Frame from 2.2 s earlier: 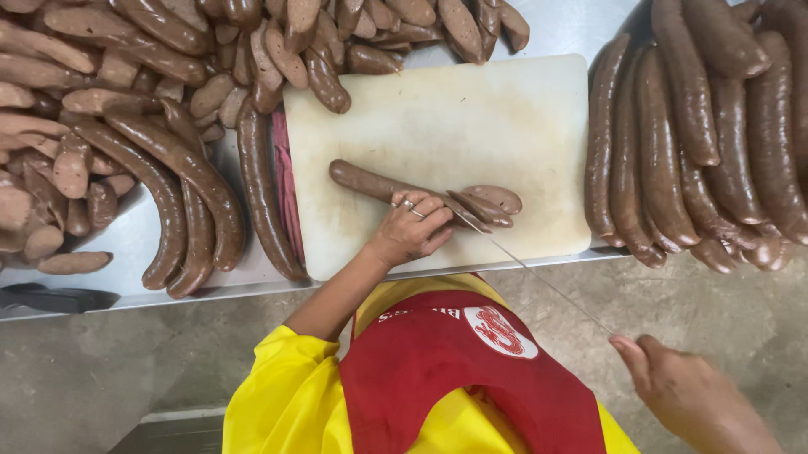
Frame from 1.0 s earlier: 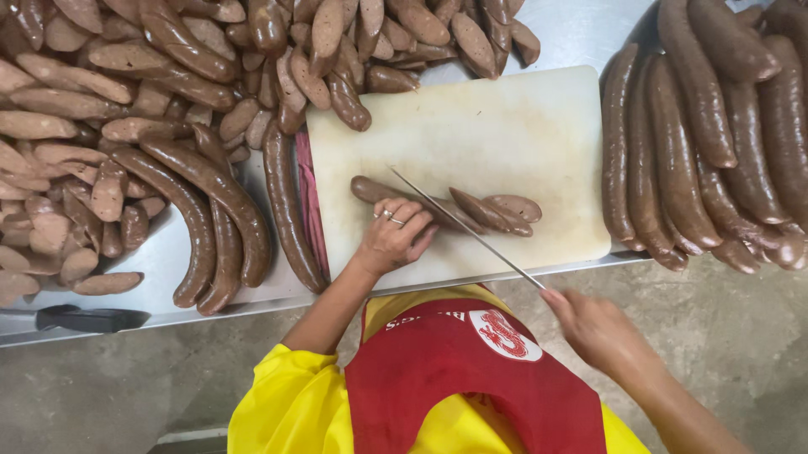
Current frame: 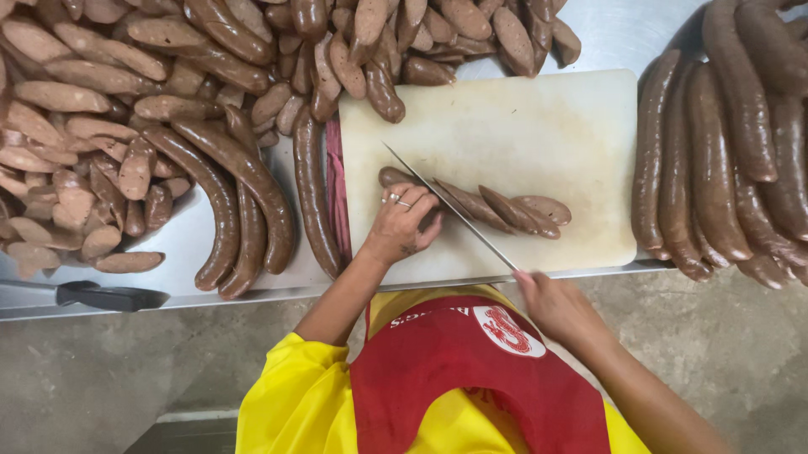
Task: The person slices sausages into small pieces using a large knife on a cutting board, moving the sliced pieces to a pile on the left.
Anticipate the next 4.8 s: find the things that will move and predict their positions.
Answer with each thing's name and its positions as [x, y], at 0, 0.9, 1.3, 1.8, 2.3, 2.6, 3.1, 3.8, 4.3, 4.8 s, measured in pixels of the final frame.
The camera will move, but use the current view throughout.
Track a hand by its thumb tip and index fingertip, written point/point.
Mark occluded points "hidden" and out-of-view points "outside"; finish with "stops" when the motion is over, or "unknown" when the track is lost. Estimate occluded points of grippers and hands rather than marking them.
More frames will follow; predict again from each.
large kitchen knife: [472, 228] [459, 231] [431, 211] [512, 259] [565, 277] [478, 258] [369, 85] [480, 160] [591, 179] [577, 284]
brown sausage: [470, 206] [468, 208] [453, 203] [444, 202] [456, 207] [421, 207] outside hidden hidden hidden
brown sausage: [309, 192] [309, 192] [309, 192] [309, 192] [309, 192] [309, 192] [309, 192] [302, 197] [392, 229] [443, 238]
left hand: [437, 219]/[435, 205] [412, 212]/[409, 195] [396, 204]/[392, 193] [358, 189]/[350, 173] [377, 191]/[373, 172] [442, 214]/[383, 188] outside [313, 190]/[271, 163] [440, 253]/[419, 208] [495, 267]/[504, 250]
right hand: [519, 274]/[529, 290] [507, 273]/[518, 292] [473, 245]/[489, 269] [559, 311]/[560, 343] [596, 296]/[574, 337] [517, 278]/[508, 310] [407, 79]/[412, 152] [515, 202]/[496, 239] [613, 273]/[574, 286] [636, 341]/[638, 347]

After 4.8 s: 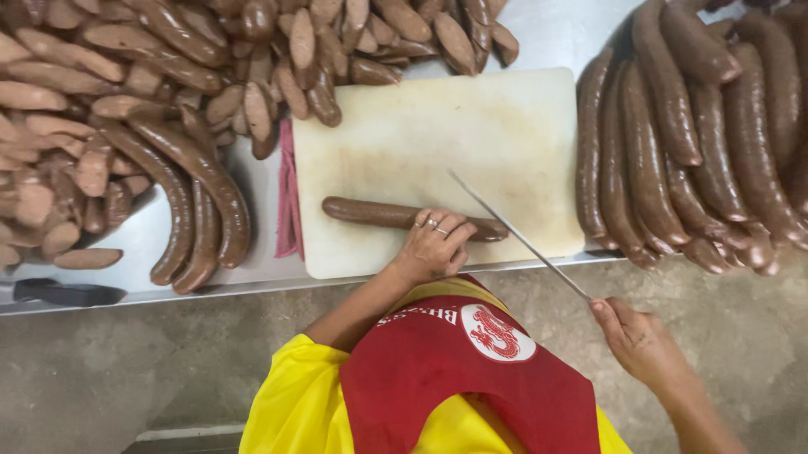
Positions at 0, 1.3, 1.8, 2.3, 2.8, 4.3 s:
large kitchen knife: [543, 257] [462, 233] [545, 289] [494, 250] [427, 223] [451, 247]
brown sausage: [414, 218] [404, 221] [403, 223] [409, 220] [416, 219] [441, 219]
left hand: [464, 243]/[471, 226] [462, 249]/[457, 242] [441, 245]/[436, 236] [425, 236]/[419, 230] [422, 240]/[421, 234] [393, 236]/[385, 224]
right hand: [598, 305]/[602, 313] [516, 268]/[522, 274] [603, 321]/[618, 332] [557, 285]/[572, 291] [482, 253]/[495, 263] [507, 287]/[526, 296]

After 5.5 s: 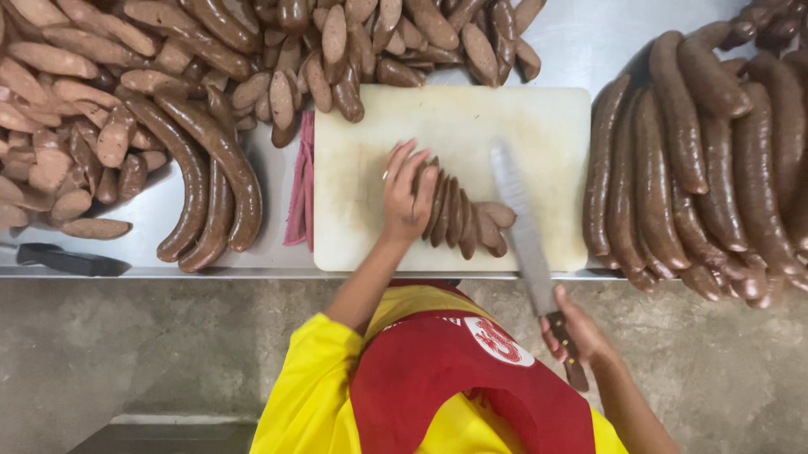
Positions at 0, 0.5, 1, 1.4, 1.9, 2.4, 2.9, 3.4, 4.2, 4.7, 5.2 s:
large kitchen knife: [533, 262] [456, 227] outside [589, 40] [543, 133] [493, 179] [614, 225] [581, 314] [555, 307] [481, 221] [562, 313]
brown sausage: [454, 212] [395, 167] hidden hidden hidden hidden hidden hidden hidden hidden hidden
brown sausage: [227, 159] [227, 159] [227, 159] [227, 159] [227, 159] [238, 161] [477, 241] [454, 222] [452, 217] [447, 215] [466, 213]
oval sausage slice: [496, 214] [492, 228] [486, 246] hidden hidden hidden hidden hidden hidden hidden hidden
left hand: [433, 175]/[426, 157] [421, 176]/[374, 125] [290, 25]/outside [505, 232]/[519, 217] unknown
right hand: [562, 286]/[546, 326] [480, 220]/[486, 267] outside/[435, 48] [597, 171]/[550, 205] [566, 217]/[530, 246] [533, 245]/[511, 274] [638, 300]/[601, 317] [642, 365]/[644, 375] [607, 358]/[610, 369] [527, 268]/[526, 284] [611, 363]/[622, 378]

